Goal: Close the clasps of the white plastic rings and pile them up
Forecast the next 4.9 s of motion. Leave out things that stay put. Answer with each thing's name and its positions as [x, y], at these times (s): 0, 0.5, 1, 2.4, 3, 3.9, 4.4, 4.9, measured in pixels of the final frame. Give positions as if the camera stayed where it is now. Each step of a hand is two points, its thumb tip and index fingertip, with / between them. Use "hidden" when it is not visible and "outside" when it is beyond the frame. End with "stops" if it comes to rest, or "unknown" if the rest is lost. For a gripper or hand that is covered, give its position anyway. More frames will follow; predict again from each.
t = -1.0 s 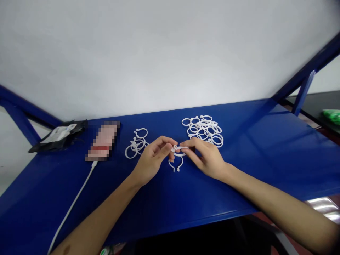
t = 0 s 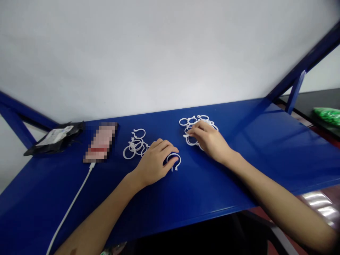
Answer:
white plastic clasp ring: [174, 161] [177, 155] [175, 157] [187, 139] [191, 140] hidden hidden hidden
white plastic clasp ring: [139, 134] [139, 134] [139, 134] hidden [146, 138] [174, 149] [174, 160] [179, 151]
left hand: [177, 157]/[179, 153] [179, 162]/[175, 163] [172, 145]/[172, 152] [155, 134]/[158, 134] [143, 134]/[143, 134] [167, 142]/[166, 149] [172, 150]/[166, 148] [168, 144]/[165, 144]
right hand: [191, 134]/[186, 135] [196, 129]/[193, 127] [177, 158]/[176, 150] [187, 134]/[184, 134] [186, 133]/[184, 129] [177, 155]/[171, 151] [176, 153]/[172, 154] [180, 146]/[176, 146]

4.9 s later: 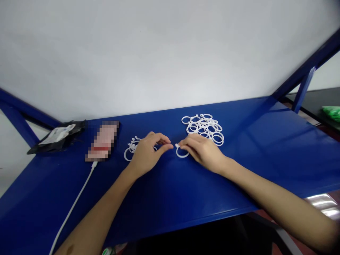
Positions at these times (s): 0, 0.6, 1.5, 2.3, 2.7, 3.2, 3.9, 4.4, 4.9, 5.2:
white plastic clasp ring: [183, 151] [198, 130] hidden hidden hidden hidden hidden hidden hidden hidden
white plastic clasp ring: hidden [156, 150] [179, 157] [178, 158] [183, 151] hidden hidden hidden hidden hidden
white plastic clasp ring: hidden hidden hidden hidden hidden hidden [175, 149] [183, 150] [183, 150] [180, 157]
white plastic clasp ring: hidden hidden hidden hidden hidden hidden [169, 155] [170, 154] [164, 147] [164, 147]
left hand: [171, 144]/[169, 144] [157, 144]/[156, 143] [175, 151]/[166, 153] [172, 149]/[174, 152] [173, 147]/[173, 146] [137, 138]/[139, 136] [174, 146]/[174, 142] [176, 153]/[174, 139] [174, 150]/[175, 138] [174, 148]/[173, 150]
right hand: [184, 146]/[180, 146] [195, 130]/[191, 123] [183, 151]/[180, 150] [180, 153]/[179, 154] [184, 146]/[179, 148] [204, 121]/[201, 115] [180, 148]/[177, 143] [183, 143]/[181, 142] [184, 141]/[182, 141] [180, 150]/[178, 152]

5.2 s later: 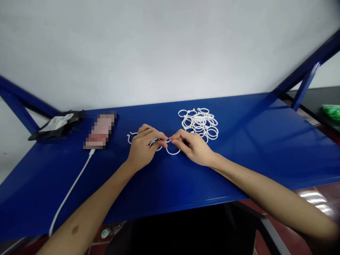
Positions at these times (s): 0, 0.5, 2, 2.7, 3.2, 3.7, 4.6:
white plastic clasp ring: [173, 147] [195, 121] hidden hidden hidden hidden hidden
white plastic clasp ring: [159, 138] [159, 138] [168, 140] [169, 137] [174, 150] [181, 135] hidden
white plastic clasp ring: [156, 145] [156, 145] [156, 145] [156, 145] [156, 145] [156, 145] [168, 142]
left hand: [168, 139]/[167, 141] [160, 135]/[159, 129] [166, 143]/[166, 132] [166, 141]/[168, 128] [172, 141]/[167, 146] [168, 141]/[163, 135] [165, 136]/[164, 135]
right hand: [173, 141]/[171, 143] [193, 115]/[190, 116] [172, 144]/[173, 144] [174, 137]/[176, 139] [172, 143]/[170, 144] [182, 130]/[177, 130] [172, 142]/[171, 137]

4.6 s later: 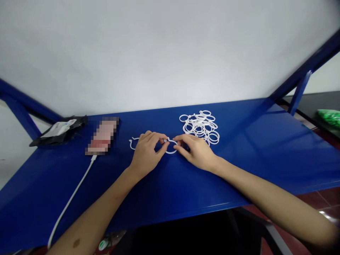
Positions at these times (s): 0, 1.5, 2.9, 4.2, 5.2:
white plastic clasp ring: [171, 147] [199, 123] hidden hidden hidden
white plastic clasp ring: [136, 144] hidden [177, 151] hidden hidden
left hand: [167, 141]/[166, 140] [150, 133]/[153, 132] [172, 148]/[175, 144] [162, 138]/[162, 133] [161, 136]/[162, 132]
right hand: [175, 147]/[173, 142] [196, 120]/[193, 120] [177, 145]/[175, 145] [207, 111]/[203, 111] [192, 129]/[197, 114]

